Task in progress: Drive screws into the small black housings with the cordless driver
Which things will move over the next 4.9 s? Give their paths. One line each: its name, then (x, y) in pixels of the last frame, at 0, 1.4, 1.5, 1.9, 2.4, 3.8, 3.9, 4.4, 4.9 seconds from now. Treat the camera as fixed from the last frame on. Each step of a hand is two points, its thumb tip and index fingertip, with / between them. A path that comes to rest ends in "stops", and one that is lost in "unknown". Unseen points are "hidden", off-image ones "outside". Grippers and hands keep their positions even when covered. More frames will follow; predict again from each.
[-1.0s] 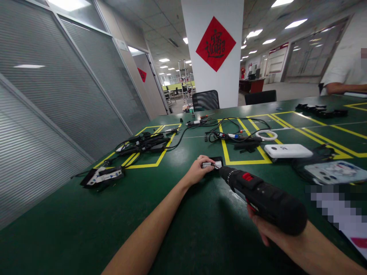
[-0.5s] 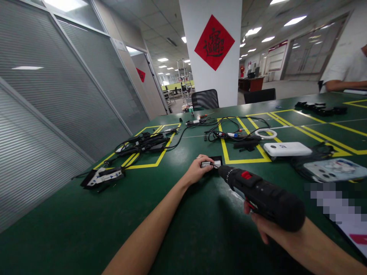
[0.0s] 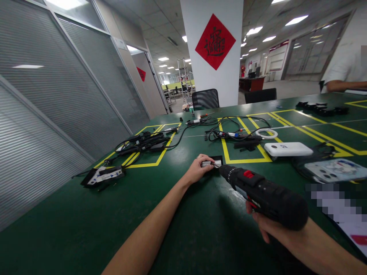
black and red cordless driver: (264, 197) hidden hidden (268, 195) (272, 191) (275, 191) (274, 191) (269, 196) (265, 202)

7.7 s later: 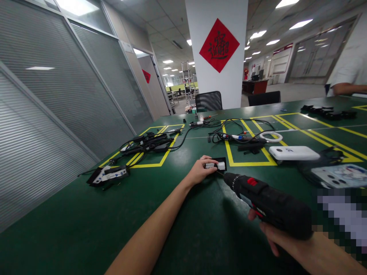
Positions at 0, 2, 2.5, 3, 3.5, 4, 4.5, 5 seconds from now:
right hand: (255, 223)/(251, 198) (253, 223)/(249, 193) (256, 222)/(253, 207) (257, 218)/(252, 202) (255, 217)/(254, 216) (258, 218)/(248, 201) (258, 219)/(250, 201) (257, 222)/(249, 211)

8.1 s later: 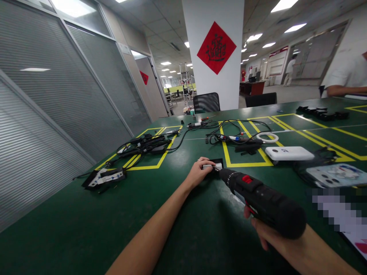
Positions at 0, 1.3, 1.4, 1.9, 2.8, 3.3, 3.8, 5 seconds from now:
black and red cordless driver: (262, 203) (244, 194) (243, 195) (245, 197) (249, 194) (248, 192) (249, 192) (251, 191)
right hand: (249, 220)/(245, 201) (240, 212)/(233, 182) (239, 213)/(233, 180) (241, 216)/(233, 187) (244, 214)/(236, 181) (245, 212)/(235, 193) (245, 211)/(236, 196) (244, 209)/(237, 191)

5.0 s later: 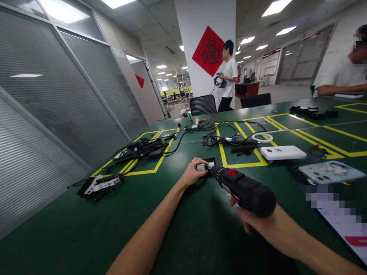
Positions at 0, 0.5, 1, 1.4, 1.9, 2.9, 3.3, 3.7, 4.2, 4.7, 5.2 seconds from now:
black and red cordless driver: (245, 192) (244, 193) (243, 193) (245, 193) (245, 192) (247, 191) (248, 190) (251, 188) (254, 190) (252, 189) (250, 188)
right hand: (238, 209)/(232, 192) (237, 210)/(235, 209) (238, 210)/(232, 185) (237, 208)/(233, 203) (239, 208)/(236, 207) (237, 205)/(239, 210) (238, 205)/(239, 211) (241, 203)/(235, 196) (245, 210)/(236, 203) unknown

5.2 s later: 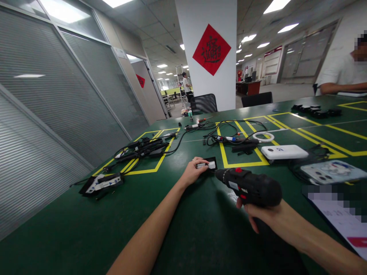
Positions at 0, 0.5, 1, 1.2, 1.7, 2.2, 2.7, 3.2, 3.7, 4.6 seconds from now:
black and red cordless driver: (251, 188) (254, 189) (252, 188) (252, 188) (252, 188) (250, 191) (250, 194) (240, 211) (227, 217) (229, 218)
left hand: (208, 167)/(209, 164) (208, 168)/(209, 164) (208, 167)/(210, 164) (208, 167)/(210, 164) (208, 167)/(210, 164) (208, 167)/(209, 164) (208, 167)/(209, 163) (210, 173)/(208, 159) (209, 173)/(210, 163) (211, 176)/(210, 159)
right hand: (246, 206)/(237, 196) (248, 209)/(240, 206) (247, 210)/(238, 203) (246, 209)/(237, 200) (246, 210)/(239, 205) (243, 210)/(237, 208) (243, 213)/(238, 208) (254, 222)/(238, 185) (239, 243)/(230, 192) (216, 158)/(216, 156)

